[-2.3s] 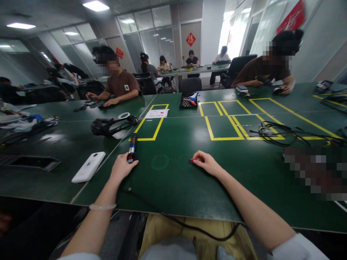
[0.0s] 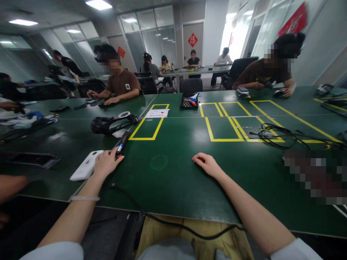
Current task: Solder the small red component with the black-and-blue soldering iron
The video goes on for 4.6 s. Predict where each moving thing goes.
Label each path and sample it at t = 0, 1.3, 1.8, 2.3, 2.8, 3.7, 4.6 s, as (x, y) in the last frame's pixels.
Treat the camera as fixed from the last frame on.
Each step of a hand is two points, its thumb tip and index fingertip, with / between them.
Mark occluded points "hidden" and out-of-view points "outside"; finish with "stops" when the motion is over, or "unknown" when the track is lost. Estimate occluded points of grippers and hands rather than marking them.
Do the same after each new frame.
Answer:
black-and-blue soldering iron: (122, 144) (120, 147) (120, 147) (120, 147) (145, 147) (191, 145) (175, 146)
left hand: (123, 155)/(118, 148) (193, 155)/(193, 157) (195, 161)/(193, 158) (142, 152)/(136, 141) unknown

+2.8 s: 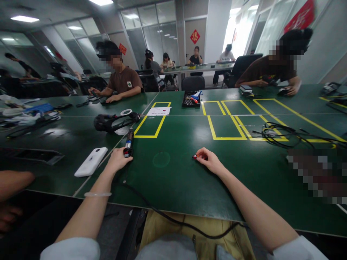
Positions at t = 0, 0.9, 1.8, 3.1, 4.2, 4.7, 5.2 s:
black-and-blue soldering iron: (148, 144) (195, 143) (179, 143) (121, 144) stops

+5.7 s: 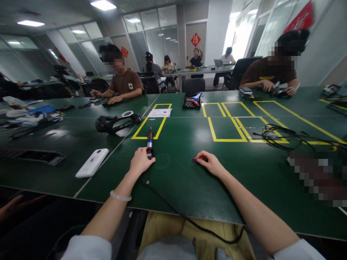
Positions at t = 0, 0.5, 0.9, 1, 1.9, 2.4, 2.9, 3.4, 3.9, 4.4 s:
black-and-blue soldering iron: (150, 144) (193, 145) (195, 145) (195, 145) (143, 143) (127, 142) stops
left hand: (154, 158)/(148, 150) (192, 164)/(190, 150) (197, 164)/(192, 149) (198, 162)/(192, 148) (142, 156)/(137, 147) (127, 153)/(124, 152) (192, 153)/(193, 149) (197, 155)/(199, 151) (197, 159)/(195, 158) (140, 153)/(135, 144)

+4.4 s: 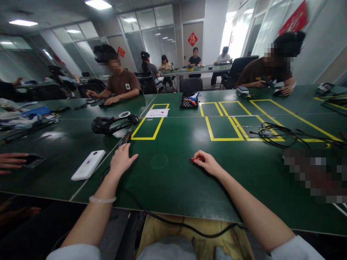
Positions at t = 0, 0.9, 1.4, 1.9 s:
black-and-blue soldering iron: (125, 142) (172, 145) (190, 146) (190, 145)
left hand: (137, 154)/(132, 145) (176, 161)/(172, 150) (193, 164)/(189, 149) (193, 160)/(187, 147)

